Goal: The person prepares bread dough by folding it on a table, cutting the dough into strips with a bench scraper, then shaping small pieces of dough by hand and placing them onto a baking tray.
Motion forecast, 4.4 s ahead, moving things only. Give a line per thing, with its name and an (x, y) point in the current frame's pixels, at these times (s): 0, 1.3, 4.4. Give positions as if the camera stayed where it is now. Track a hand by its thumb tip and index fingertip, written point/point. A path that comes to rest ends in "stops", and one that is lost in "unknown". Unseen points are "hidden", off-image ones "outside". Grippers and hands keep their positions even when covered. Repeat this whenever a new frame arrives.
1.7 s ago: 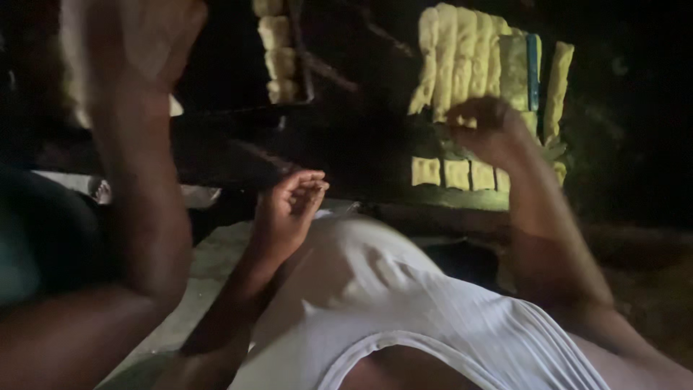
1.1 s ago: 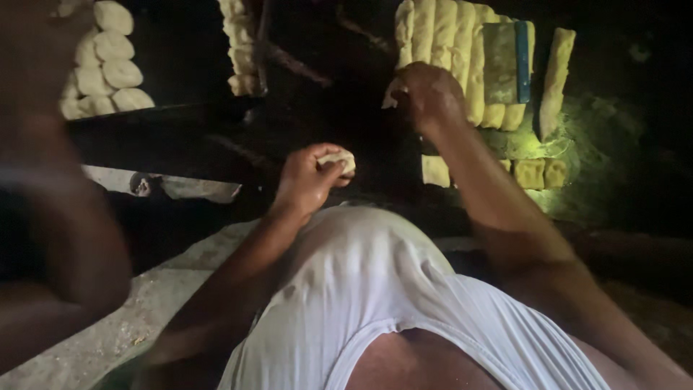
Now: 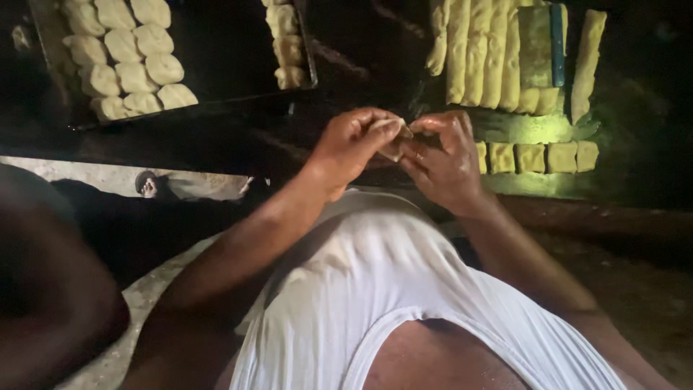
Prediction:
small dough piece: (394, 135) (387, 113) hidden
left hand: (390, 127)/(399, 125) (394, 119)/(400, 119) (286, 155)/(283, 137)

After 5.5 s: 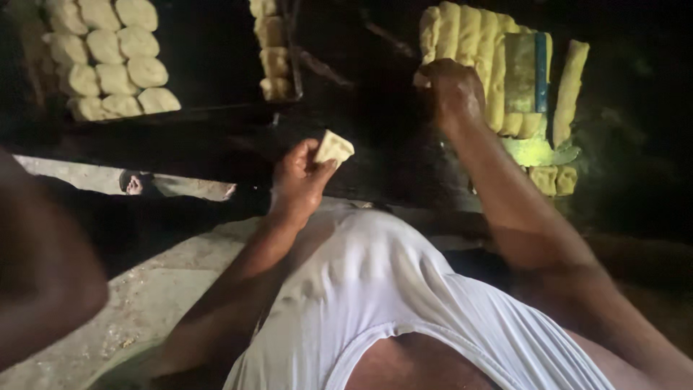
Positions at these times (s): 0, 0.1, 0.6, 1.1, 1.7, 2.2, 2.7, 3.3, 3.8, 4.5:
small dough piece: (334, 148) (333, 145) (348, 137) (379, 138) (379, 133) (384, 126) (388, 141) (370, 148) outside outside
torn dough strip: (428, 43) (429, 37) (409, 46) stops
left hand: (336, 159)/(331, 149) (333, 157)/(330, 144) (356, 157)/(362, 136) (372, 120)/(383, 125) (376, 145)/(365, 144) (379, 144)/(394, 130) (382, 151)/(377, 122) (291, 171)/(289, 139) (242, 144)/(230, 105) (262, 130)/(256, 96)
right hand: (427, 85)/(421, 78) (426, 74)/(419, 69) (361, 136)/(363, 114) (382, 163)/(389, 136) (405, 122)/(392, 115) (399, 155)/(402, 137) (396, 141)/(393, 124) (369, 162)/(363, 129) outside outside

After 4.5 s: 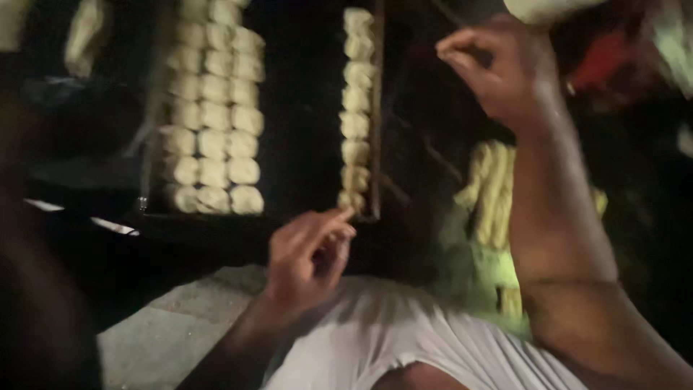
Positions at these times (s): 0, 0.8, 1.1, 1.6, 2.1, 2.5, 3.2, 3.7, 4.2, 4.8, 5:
small dough piece: (510, 301) (532, 264) (447, 266) (351, 251) (395, 264) (432, 262) (444, 282) (393, 283) (380, 261) (353, 371) (225, 363)
torn dough strip: (474, 177) (474, 177) (474, 177) (442, 140) (437, 170) stops
left hand: (350, 237)/(356, 212) (409, 267)/(409, 242) (401, 260)/(402, 240) (354, 241)/(351, 229) (393, 252)/(396, 235) (400, 224)/(409, 226) (415, 254)/(408, 228) (385, 240)/(395, 226) (354, 260)/(348, 218) (276, 258)/(269, 232) (271, 237)/(263, 210)
right hand: (445, 65)/(447, 54) (496, 261)/(502, 244) (438, 247)/(436, 242) (431, 156)/(436, 157) (400, 225)/(402, 210) (408, 254)/(421, 235) (423, 235)/(426, 220) (405, 246)/(403, 241) (401, 222)/(392, 218) (412, 299)/(408, 275) (308, 306)/(314, 276)

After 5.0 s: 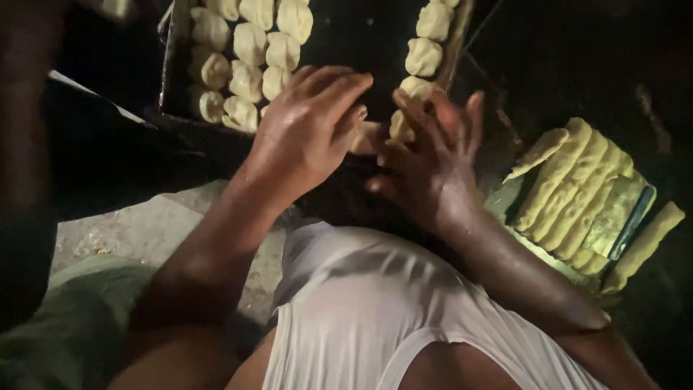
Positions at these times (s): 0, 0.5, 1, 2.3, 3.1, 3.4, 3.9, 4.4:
small dough piece: (368, 138) (372, 104) (375, 93) (359, 68) stops
small dough piece: (549, 240) (549, 240) hidden (415, 151) (474, 161) (464, 155) (461, 154) (488, 173)
torn dough strip: (538, 152) (538, 152) (538, 152) (480, 133) (460, 181) stops
left hand: (361, 108)/(365, 73) (370, 101)/(379, 90) (368, 81)/(369, 80) (433, 159)/(436, 146) (476, 157)/(483, 153) (497, 178)/(490, 173) (497, 148)/(495, 141) (527, 177)/(523, 164)
right hand: (382, 183)/(398, 153) (507, 183)/(502, 170) (583, 221)/(584, 217) (484, 146)/(484, 147) (526, 172)/(523, 160) (495, 154)/(502, 149) (498, 165)/(508, 163) (539, 153)/(546, 151)

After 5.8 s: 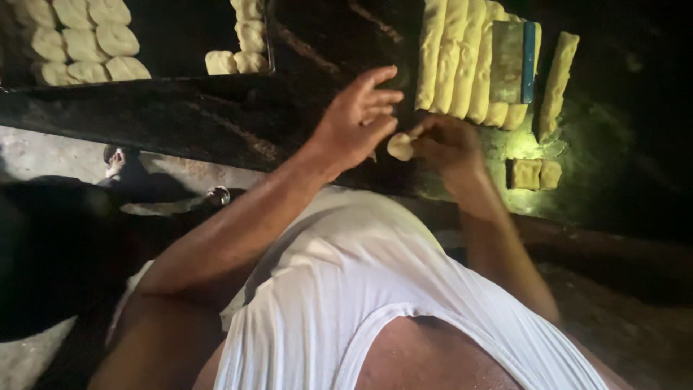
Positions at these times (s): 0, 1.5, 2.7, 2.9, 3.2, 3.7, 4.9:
small dough piece: (402, 146) (138, 82) hidden hidden (138, 61) stops
small dough piece: (526, 174) (526, 174) (526, 174) (526, 174) (487, 173) (359, 130) (376, 126)
left hand: (393, 119)/(392, 74) (171, 82)/(168, 59) (136, 56)/(139, 44) (140, 31)/(138, 14) (291, 101)/(297, 87) (346, 125)/(363, 120) (379, 134)/(390, 122)
right hand: (412, 144)/(411, 136) (275, 35)/(268, 35) (540, 133)/(531, 133) (517, 143)/(514, 134) (494, 181)/(498, 174) (375, 166)/(375, 132) (385, 155)/(387, 142)

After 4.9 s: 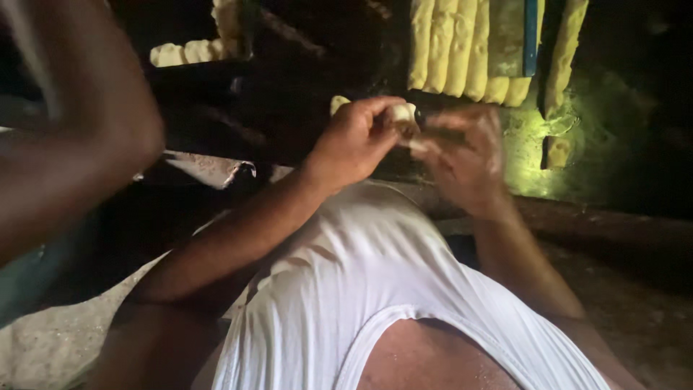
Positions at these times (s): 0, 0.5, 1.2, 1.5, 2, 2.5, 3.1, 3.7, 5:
small dough piece: (403, 117) (408, 138) (271, 104) (157, 65) (189, 67) (154, 67) stops
small dough piece: (558, 153) (558, 153) (558, 153) (558, 153) (558, 153) (558, 153) (558, 153) (367, 119) (372, 125)
left hand: (406, 125)/(416, 112) (370, 128)/(371, 83) (239, 157)/(230, 130) (209, 159)/(202, 140) (224, 166)/(216, 144) (233, 162)/(228, 139) (370, 136)/(376, 120) (362, 133)/(365, 125) (384, 145)/(382, 139)
right hand: (411, 145)/(413, 132) (427, 131)/(422, 121) (322, 95)/(317, 73) (229, 52)/(218, 44) (209, 76)/(207, 44) (239, 15)/outside (607, 163)/(600, 148) (385, 162)/(386, 145) (381, 117)/(388, 104)

